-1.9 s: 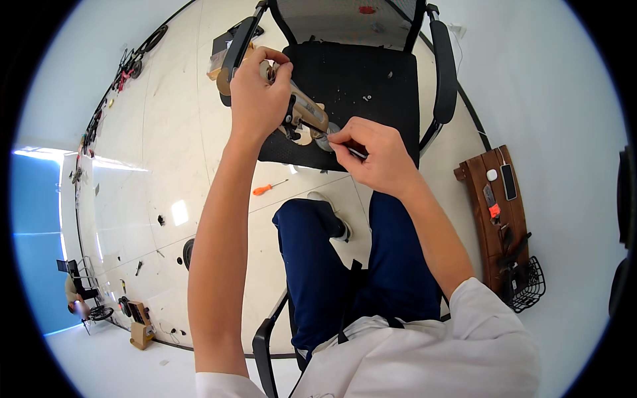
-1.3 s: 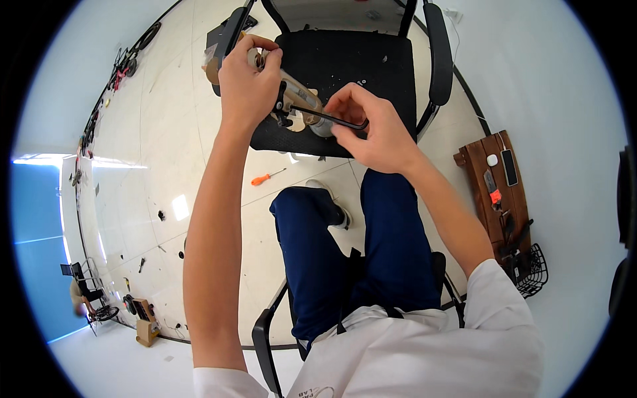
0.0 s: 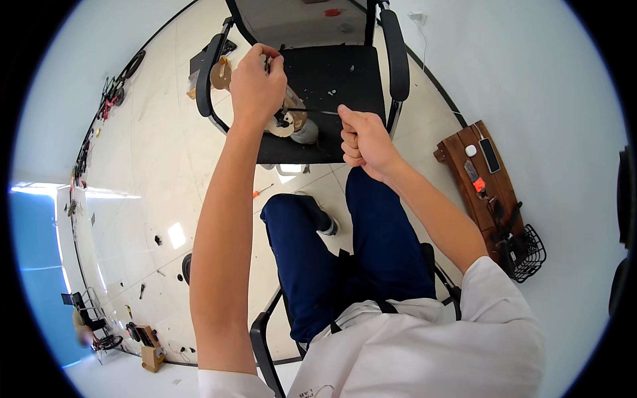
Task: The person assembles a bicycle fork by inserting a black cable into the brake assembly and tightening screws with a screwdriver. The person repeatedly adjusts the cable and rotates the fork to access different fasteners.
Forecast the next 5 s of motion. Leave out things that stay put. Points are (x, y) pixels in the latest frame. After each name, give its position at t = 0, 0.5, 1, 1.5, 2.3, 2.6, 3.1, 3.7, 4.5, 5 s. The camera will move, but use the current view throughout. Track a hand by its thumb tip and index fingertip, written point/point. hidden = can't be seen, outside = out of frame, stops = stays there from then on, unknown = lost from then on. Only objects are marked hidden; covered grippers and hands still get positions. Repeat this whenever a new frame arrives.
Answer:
gold bicycle fork with black brake caliper: (283, 107) (282, 110) (282, 101) (287, 91) (279, 91) (270, 86) (269, 86) (272, 88) (279, 93) (275, 104)
black L-shaped hex key: (318, 111) (343, 116) (353, 110) stops
small silver bolt: (330, 94) (330, 94) (330, 94) (323, 96) (305, 103) (280, 87) (275, 89) (287, 86) (297, 111) (308, 104)
left hand: (278, 59)/(276, 61) (276, 60)/(273, 62) (278, 49)/(274, 52) (281, 44)/(276, 49) (261, 39)/(282, 58) (264, 39)/(286, 55) (260, 39)/(285, 56) (264, 43)/(283, 57) (268, 38)/(280, 56) (254, 37)/(265, 55)
right hand: (342, 106)/(360, 132) (363, 111)/(371, 135) (351, 126)/(357, 125) (329, 99)/(329, 96) (307, 107)/(306, 100) (286, 94)/(284, 86) (278, 94)/(280, 92) (290, 92)/(291, 88) (298, 117)/(301, 111) (310, 110)/(311, 102)

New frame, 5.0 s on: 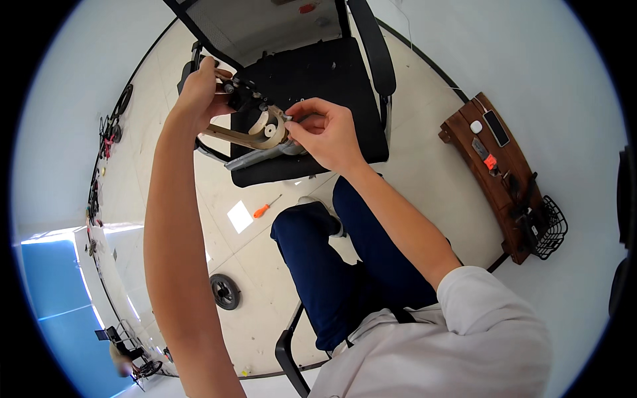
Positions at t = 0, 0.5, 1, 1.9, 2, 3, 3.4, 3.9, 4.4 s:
gold bicycle fork with black brake caliper: (254, 124) (259, 118) (268, 116) (272, 136) (274, 137) (283, 110) (284, 111) (287, 136) (298, 191)
small silver bolt: (287, 117) (346, 143) (338, 154) (335, 152) (338, 153) (319, 97) (318, 104) (317, 113) (326, 204)
left hand: (213, 61)/(233, 75) (217, 56)/(234, 68) (236, 36)/(246, 65) (292, 60)/(264, 80) (293, 63)/(263, 84) (267, 25)/(251, 48) (276, 29)/(258, 48) (262, 70)/(251, 91) (280, 228)/(272, 225)
right hand: (289, 125)/(289, 116) (343, 144)/(345, 143) (338, 159)/(339, 158) (337, 156)/(336, 151) (339, 157)/(337, 152) (318, 104)/(324, 98) (318, 105)/(322, 100) (319, 123)/(322, 111) (335, 209)/(328, 199)

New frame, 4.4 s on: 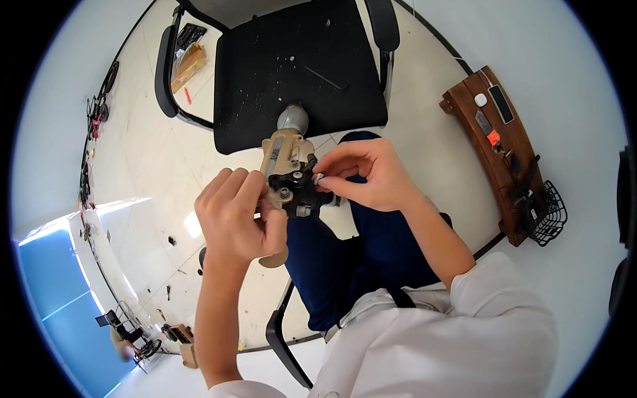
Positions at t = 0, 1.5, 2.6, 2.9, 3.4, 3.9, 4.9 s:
gold bicycle fork with black brake caliper: (284, 164) (300, 192) (282, 193) (274, 191) (260, 192) (271, 191) (270, 187)
small silver bolt: (317, 178) (334, 201) (308, 199) (298, 197) (289, 185) hidden hidden
left hand: (263, 207)/(254, 205) (306, 258)/(304, 245) (270, 259)/(264, 244) (258, 254)/(254, 240) (230, 241)/(228, 227) (243, 247)/(240, 233) (259, 224)/(254, 211)
right hand: (327, 185)/(319, 173) (340, 204)/(338, 198) (310, 204)/(309, 195) (300, 204)/(301, 193) (292, 189)/(287, 179) (287, 196)/(282, 191) (291, 180)/(293, 183)

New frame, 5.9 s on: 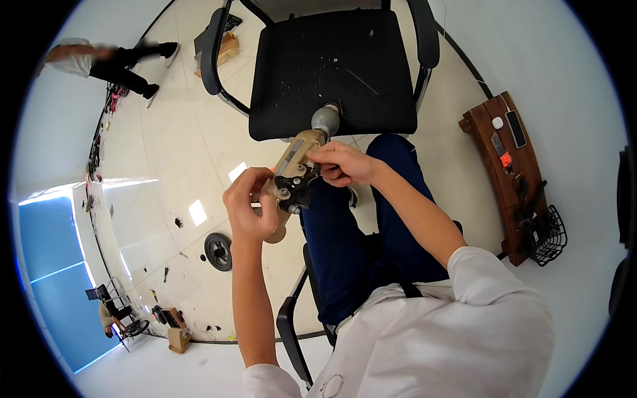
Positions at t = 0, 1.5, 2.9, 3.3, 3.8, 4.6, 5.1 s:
gold bicycle fork with black brake caliper: (298, 161) (311, 174) stops
left hand: (262, 194)/(269, 179) (290, 220)/(292, 200) (292, 219)/(292, 201) (302, 220)/(300, 201) (299, 222)/(297, 201) (297, 222)/(294, 201) (300, 224)/(299, 204)
right hand: (312, 152)/(317, 171) (328, 170)/(329, 184) (324, 176)/(330, 188) (331, 177)/(347, 191) (335, 176)/(343, 190) (349, 157)/(342, 179) (361, 167)/(355, 187)

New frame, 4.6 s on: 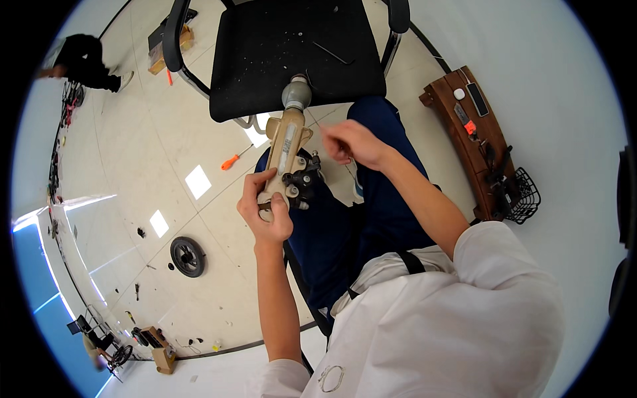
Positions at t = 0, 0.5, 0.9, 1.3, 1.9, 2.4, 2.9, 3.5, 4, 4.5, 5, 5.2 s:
gold bicycle fork with black brake caliper: (287, 144) (288, 146) (287, 147) (288, 143) (284, 152) (270, 143) (264, 148) (272, 144) (274, 150) (273, 147) (271, 139) (264, 141)
black L-shaped hex key: (332, 54) (332, 54) (332, 54) (332, 54) (332, 54) (326, 52) (308, 88) (298, 129) (298, 136) (300, 141) (289, 126) (277, 116)
small silver bolt: (316, 154) (316, 154) (316, 158) (318, 155) hidden hidden (278, 156) (291, 162) (296, 168) (297, 170) hidden hidden
left hand: (277, 196)/(271, 172) (280, 198)/(276, 175) (279, 200)/(275, 178) (279, 198)/(276, 174) (282, 195)/(279, 178) (248, 190)/(240, 170) (226, 190)/(225, 182) (241, 191)/(240, 192) (248, 195)/(243, 195) (253, 179)/(247, 165) (288, 145)/(280, 145) (280, 139)/(271, 138)
right hand: (326, 122)/(319, 147) (338, 133)/(334, 153) (335, 140)/(342, 160) (324, 148)/(314, 161) (306, 155)/(310, 164) (331, 68)/(335, 55) (319, 100)/(317, 102) (310, 131)/(308, 133) (302, 133)/(307, 138) (300, 138)/(313, 137) (277, 130)/(287, 133) (270, 99)/(270, 110)

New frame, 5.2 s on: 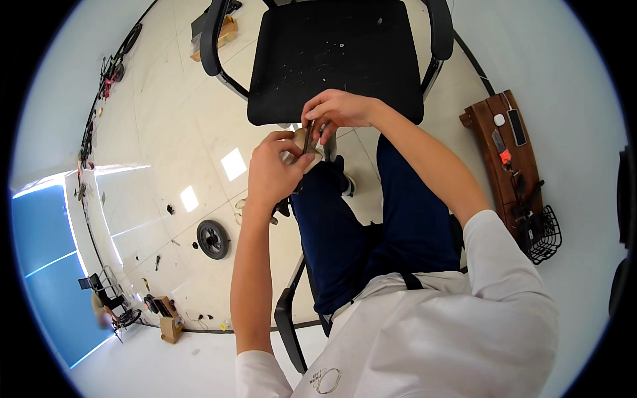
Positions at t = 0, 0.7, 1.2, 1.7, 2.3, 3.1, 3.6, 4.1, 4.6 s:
gold bicycle fork with black brake caliper: (295, 157) (289, 156) (289, 156) (289, 156) (289, 156) (289, 156) (281, 155) stops
black L-shaped hex key: (308, 139) (301, 140) (301, 137) (302, 134) (302, 135) (297, 141) (291, 151) stops
left hand: (310, 157)/(302, 154) (297, 157)/(290, 155) (294, 156)/(288, 157) (291, 154)/(289, 156) (295, 158)/(289, 159) (289, 163)/(280, 163) (282, 167)/(274, 167) (283, 166)/(279, 169) (287, 167)/(281, 165)
right hand: (304, 116)/(304, 126) (308, 109)/(305, 127) (312, 119)/(308, 127) (318, 114)/(308, 115) (307, 108)/(300, 111) (308, 117)/(299, 122) (306, 121)/(304, 131) (303, 116)/(302, 130) (303, 117)/(304, 131)

